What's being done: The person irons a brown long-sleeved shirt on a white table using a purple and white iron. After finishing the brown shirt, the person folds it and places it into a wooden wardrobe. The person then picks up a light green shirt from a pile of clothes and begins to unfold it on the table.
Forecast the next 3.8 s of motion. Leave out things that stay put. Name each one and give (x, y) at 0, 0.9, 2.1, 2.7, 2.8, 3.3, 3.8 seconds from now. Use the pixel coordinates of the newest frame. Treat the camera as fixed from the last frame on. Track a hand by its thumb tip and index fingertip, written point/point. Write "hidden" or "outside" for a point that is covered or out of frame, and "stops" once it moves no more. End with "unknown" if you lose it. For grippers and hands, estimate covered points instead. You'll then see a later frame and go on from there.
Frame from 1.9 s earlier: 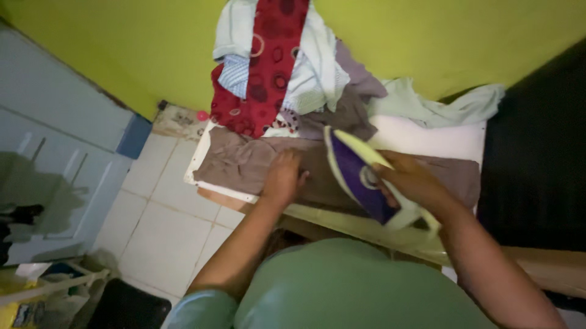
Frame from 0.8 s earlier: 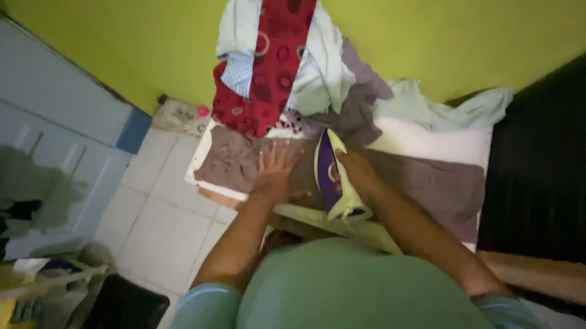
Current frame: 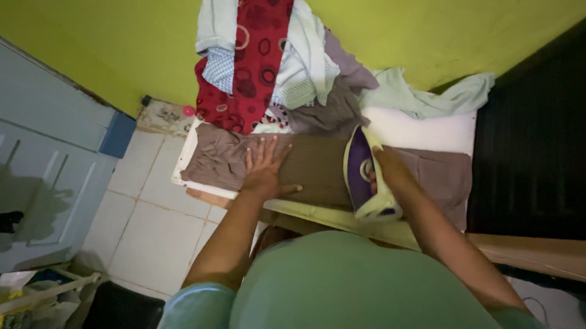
purple and white iron: (368, 174) (415, 191) (359, 171) (342, 168) (340, 166) (344, 172) (346, 171)
brown long-sleeved shirt: (325, 171) (329, 172) (342, 191) (350, 196) (347, 196) (355, 198) (356, 198)
left hand: (299, 193)/(289, 144) (299, 191)/(289, 143) (273, 170)/(276, 161) (279, 175)/(283, 167) (278, 174)/(283, 168) (297, 187)/(293, 149) (295, 190)/(292, 148)
right hand: (377, 149)/(371, 161) (425, 170)/(418, 180) (346, 165)/(370, 157) (326, 158)/(351, 160) (327, 158)/(352, 161) (330, 173)/(352, 166) (335, 173)/(358, 167)

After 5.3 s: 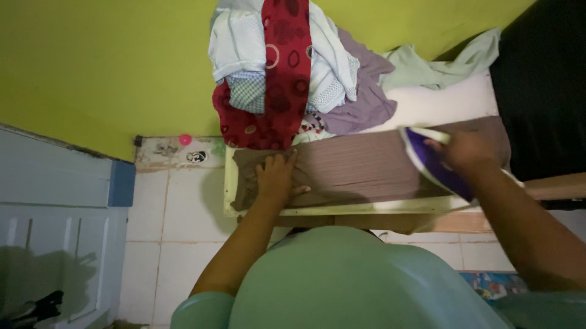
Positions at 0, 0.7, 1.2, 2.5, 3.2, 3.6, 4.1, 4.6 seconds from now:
purple and white iron: (440, 163) (320, 174) (313, 175) (337, 175) (423, 171) (452, 171) (441, 164) (450, 162)
brown long-sleeved shirt: (368, 166) (400, 166) (392, 169) (404, 160) (325, 172) (316, 173) (312, 173) (356, 172)
left hand: (308, 193)/(293, 151) (261, 191)/(253, 182) (266, 192)/(257, 182) (295, 201)/(301, 192) (264, 202)/(255, 182) (200, 169)/(163, 197) (200, 170)/(181, 175) (314, 170)/(308, 145)
right hand: (425, 143)/(443, 149) (311, 175)/(334, 162) (296, 176)/(315, 163) (326, 174)/(348, 167) (424, 161)/(446, 167) (461, 169)/(477, 171) (455, 163)/(463, 168) (465, 162)/(474, 164)

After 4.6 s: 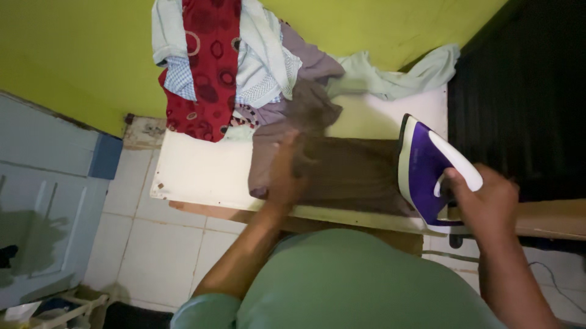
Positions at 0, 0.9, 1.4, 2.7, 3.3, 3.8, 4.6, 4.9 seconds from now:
purple and white iron: (432, 172) (344, 154) (315, 175) (354, 160) (376, 175) (419, 167) (469, 184) (457, 172)
brown long-sleeved shirt: (339, 172) (320, 174) (349, 193) (338, 179) (321, 172) (326, 174) (315, 176) (293, 170)
left hand: (298, 165)/(293, 140) (269, 171)/(256, 164) (276, 184)/(270, 177) (277, 173)/(275, 174) (264, 163)/(253, 160) (297, 165)/(287, 151) (393, 191)/(401, 179) (322, 160)/(315, 136)
right hand: (446, 172)/(457, 176) (344, 159)/(368, 144) (302, 180)/(322, 168) (337, 148)/(365, 146) (364, 162)/(389, 158) (414, 155)/(443, 165) (483, 186)/(504, 198) (471, 174)/(491, 182)

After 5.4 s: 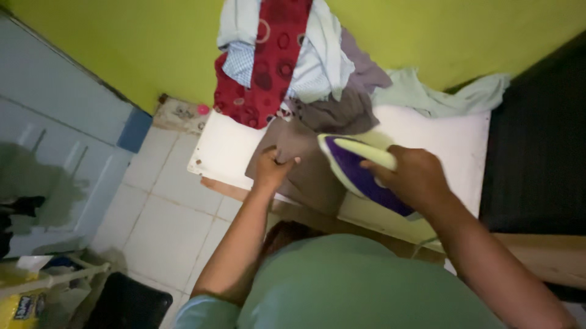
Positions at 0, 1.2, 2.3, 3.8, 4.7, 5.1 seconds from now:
purple and white iron: (366, 172) (332, 183) (342, 171) (377, 180) (396, 182) (329, 164)
brown long-sleeved shirt: (307, 169) (309, 196) (326, 173) (328, 169) (321, 161) (310, 160)
left hand: (297, 159)/(284, 152) (286, 165)/(280, 160) (318, 176)/(308, 171) (301, 173)/(296, 165) (304, 185)/(299, 167) (298, 169)/(296, 169)
right hand: (366, 166)/(388, 164) (319, 170)/(346, 171) (344, 152)/(347, 136) (386, 155)/(395, 139) (410, 168)/(414, 143) (341, 148)/(343, 125)

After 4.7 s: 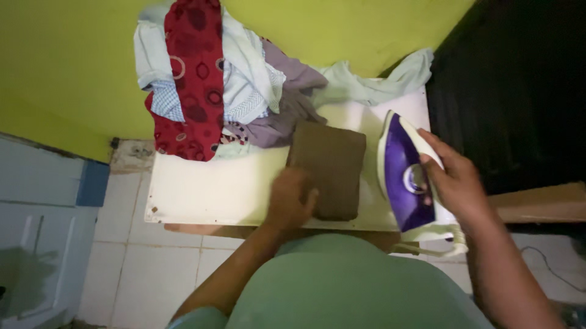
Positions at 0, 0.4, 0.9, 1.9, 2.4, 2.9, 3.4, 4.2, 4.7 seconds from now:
purple and white iron: (409, 174) (337, 171) (317, 167) (322, 174) (335, 162) (356, 148) (379, 170) (408, 138) (411, 135)
brown long-sleeved shirt: (328, 170) (313, 170) (303, 167) (306, 166) (314, 172) (323, 169) (314, 175) (298, 187) (297, 188)
left hand: (317, 197)/(308, 180) (304, 181)/(301, 182) (303, 183)/(302, 185) (302, 183)/(303, 183) (302, 185)/(300, 186) (302, 186)/(301, 187) (270, 181)/(272, 177) (282, 191)/(261, 172) (280, 194)/(260, 175)
right hand: (420, 158)/(417, 132) (346, 153)/(341, 130) (315, 149)/(313, 128) (328, 173)/(327, 140) (342, 157)/(342, 128) (369, 143)/(371, 119) (391, 170)/(388, 161) (411, 178)/(417, 156) (410, 172)/(418, 149)

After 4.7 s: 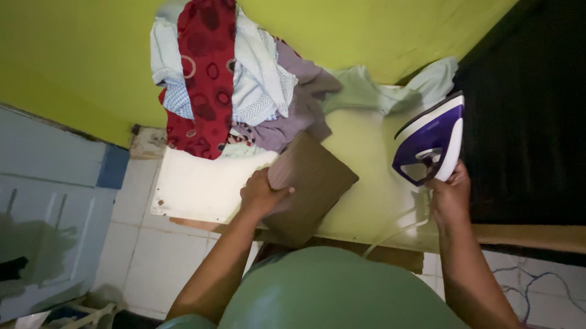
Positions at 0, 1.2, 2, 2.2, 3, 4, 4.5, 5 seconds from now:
purple and white iron: (432, 143) (441, 164) (489, 114) stops
brown long-sleeved shirt: (309, 187) (307, 192) (337, 201) (337, 203) (353, 248) (546, 312) outside outside
left hand: (291, 191)/(273, 170) (292, 192)/(284, 177) (314, 200)/(322, 187) (315, 210)/(309, 180) (334, 256)/(329, 219) (527, 323)/(511, 262) outside outside
right hand: (426, 181)/(438, 159) (429, 189)/(446, 172) (386, 189)/(354, 188) (397, 192)/(355, 193) (366, 285)/(371, 256) outside/(561, 322) outside outside

